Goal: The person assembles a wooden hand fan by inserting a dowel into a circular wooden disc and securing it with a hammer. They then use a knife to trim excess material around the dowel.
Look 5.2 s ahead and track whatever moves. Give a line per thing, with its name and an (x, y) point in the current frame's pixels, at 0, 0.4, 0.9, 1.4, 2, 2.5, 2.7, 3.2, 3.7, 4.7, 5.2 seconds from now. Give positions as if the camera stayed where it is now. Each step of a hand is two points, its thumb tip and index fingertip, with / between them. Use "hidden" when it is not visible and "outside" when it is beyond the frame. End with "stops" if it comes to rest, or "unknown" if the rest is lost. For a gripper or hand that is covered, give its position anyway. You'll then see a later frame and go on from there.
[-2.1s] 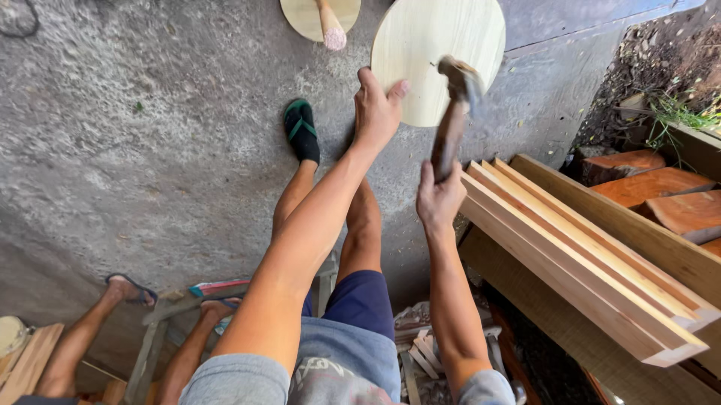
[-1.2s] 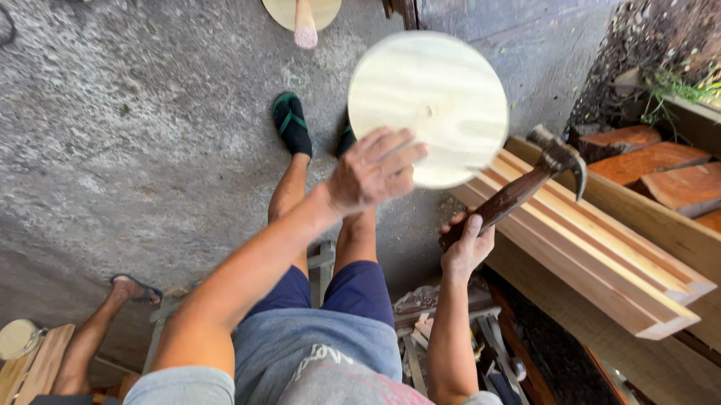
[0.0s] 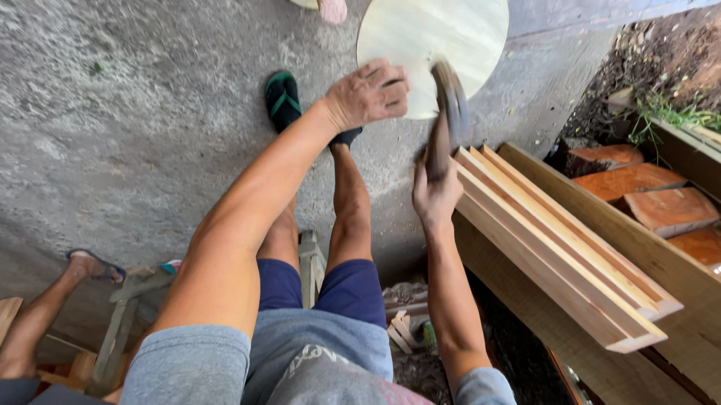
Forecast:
claw hammer with wooden handle: (444, 124) (450, 118) (494, 155) (622, 16) outside stops
pale round wooden disc: (433, 47) (432, 49) (427, 46) (426, 104) (448, 206) (520, 38) (461, 101) (416, 31) (435, 10) (434, 24) (444, 7)
wooden dowel with round base: (321, 4) (321, 4) (321, 4) (321, 4) (321, 4) (321, 4) (321, 4) (321, 4) outside outside outside
left hand: (392, 92)/(396, 101) (393, 100)/(399, 101) (382, 79)/(416, 77) (389, 154)/(421, 152) (333, 242)/(326, 226) (203, 52)/(208, 44) (216, 11)/outside (267, 7)/(270, 18) outside/(296, 4) outside outside
right hand: (425, 169)/(442, 159) (423, 163)/(435, 162) (445, 185)/(450, 182) (557, 42)/(605, 30) (516, 229)/(510, 189) (590, 99)/(570, 61) (519, 139)/(500, 108) (461, 61)/(471, 70) (474, 75)/(461, 69) (472, 70)/(472, 68) (466, 45)/(492, 28)

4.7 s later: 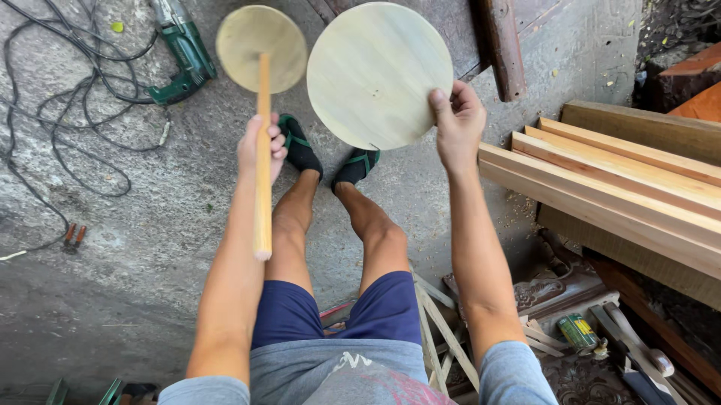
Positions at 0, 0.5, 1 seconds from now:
pale round wooden disc: (380, 75) (372, 67) (373, 58)
wooden dowel with round base: (264, 58) (119, 75) outside
left hand: (258, 114)/(272, 116) (189, 139)/(206, 130) (105, 193)/(110, 151)
right hand: (434, 85)/(439, 78) (413, 74)/(421, 51) (405, 86)/(422, 50)

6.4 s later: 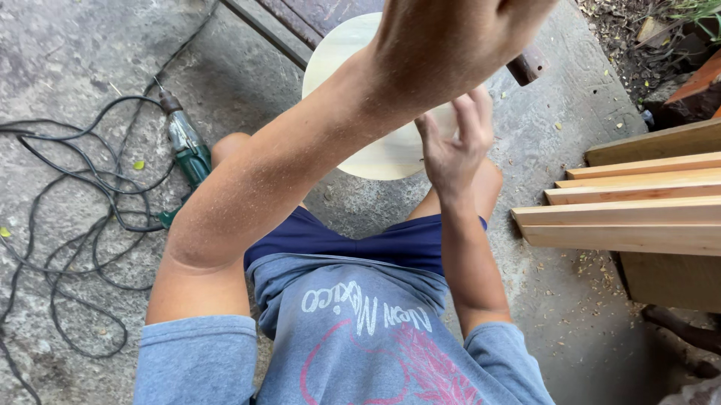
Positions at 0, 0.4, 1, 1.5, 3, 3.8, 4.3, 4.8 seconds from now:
pale round wooden disc: (383, 141) (404, 121) (400, 111) (399, 86) outside outside outside outside
wooden dowel with round base: hidden hidden outside outside (98, 308) (235, 173) (242, 160) (254, 157)
right hand: (408, 109)/(434, 80) (451, 130)/(481, 121) (401, 154)/(400, 122) (408, 167)/(398, 119) outside outside outside (451, 34)/outside

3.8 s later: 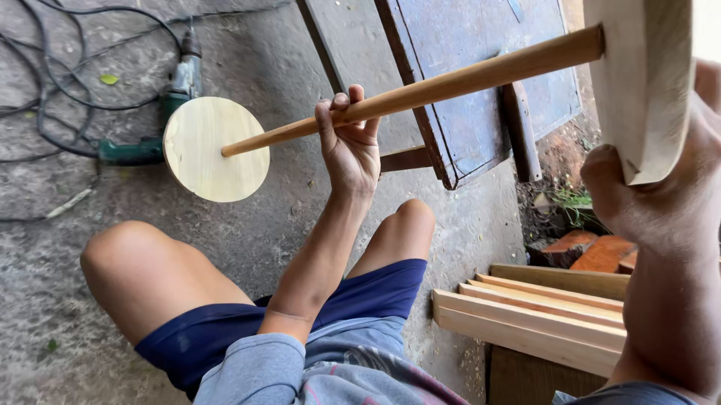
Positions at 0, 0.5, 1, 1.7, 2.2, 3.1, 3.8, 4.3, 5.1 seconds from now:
claw hammer with wooden handle: (518, 118) (518, 118) (518, 118) (518, 118) (518, 118) (518, 118) (549, 114) (560, 168) (512, 166)
pale round wooden disc: (642, 62) (579, 73) (534, 91) (465, 92) (455, 97) (439, 97) (435, 83) (439, 97) (431, 98)
wooden dowel with round base: (228, 151) (232, 137) (241, 140) (268, 147) (302, 125) (378, 192) stops
left hand: (320, 110)/(333, 114) (324, 113)/(333, 117) (322, 122)/(329, 125) (313, 130)/(330, 131) (326, 137)/(300, 118) (386, 132)/(422, 126) (381, 129)/(420, 129) (384, 137)/(419, 134) (382, 133)/(415, 126)
right hand: (614, 150)/(605, 126) (582, 161)/(582, 74) (549, 168)/(546, 75) (438, 182)/(478, 101) (450, 167)/(463, 99) (431, 210)/(481, 117) (540, 152)/(549, 157) (546, 253)/(548, 237) (515, 254)/(529, 239)

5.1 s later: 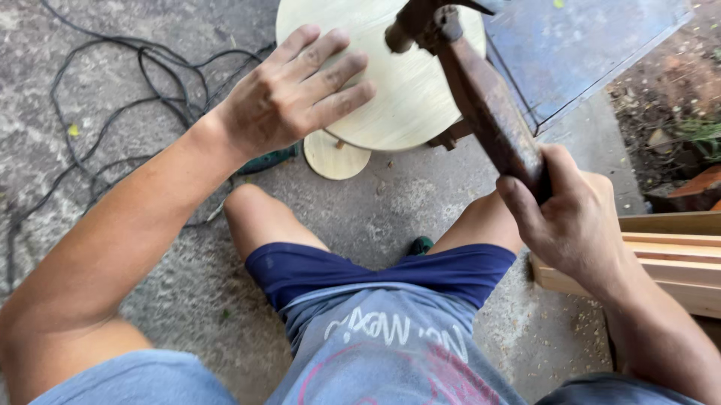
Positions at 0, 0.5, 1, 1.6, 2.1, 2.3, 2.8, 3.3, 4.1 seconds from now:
claw hammer with wooden handle: (479, 96) (512, 92) (616, 90) (592, 75) (553, 33) stops
pale round wooden disc: (381, 51) (379, 54) (383, 56) (382, 48) (367, 14) outside outside outside (267, 147)
wooden dowel with round base: (337, 153) (337, 153) (337, 153) (337, 153) (337, 153) (337, 153) (362, 156) (442, 260) outside
left hand: (347, 97)/(371, 81) (345, 95)/(369, 82) (346, 102)/(366, 91) (338, 89)/(363, 83) (308, 62)/(341, 47) (293, 44)/(326, 26) outside outside (254, 136)/(249, 132)
right hand: (513, 189)/(531, 172) (529, 182)/(550, 165) (539, 171)/(565, 160) (573, 142)/(583, 148) (549, 81)/(575, 64) (373, 115)/(384, 86) (327, 103)/(330, 95) (320, 159)/(308, 140) (317, 97)/(309, 75)

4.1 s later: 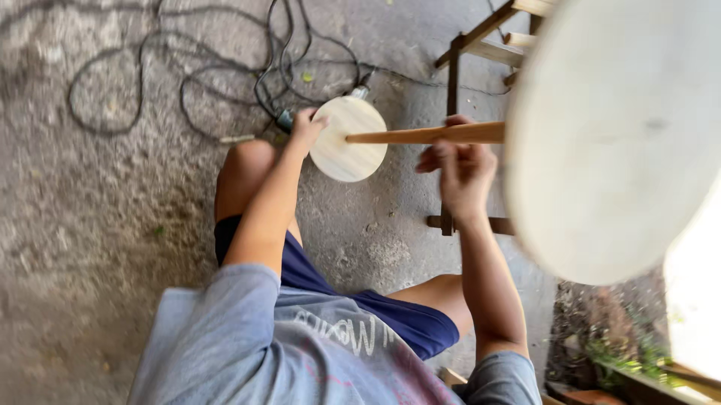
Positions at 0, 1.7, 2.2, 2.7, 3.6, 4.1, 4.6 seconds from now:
claw hammer with wooden handle: (597, 216) (597, 216) (597, 216) (597, 216) (616, 270) (604, 281) (568, 255)
pale round wooden disc: (347, 138) hidden (534, 148) (498, 182) (513, 158) (516, 153) (520, 156)
wooden dowel with round base: (597, 129) (434, 322) (371, 209) hidden hidden hidden hidden
right hand: (443, 138)/(448, 120) (437, 216)/(434, 180) (387, 200)/(391, 191) (391, 202)/(397, 193) (563, 323)/(564, 316) (550, 324)/(566, 317) (535, 318)/(554, 318)

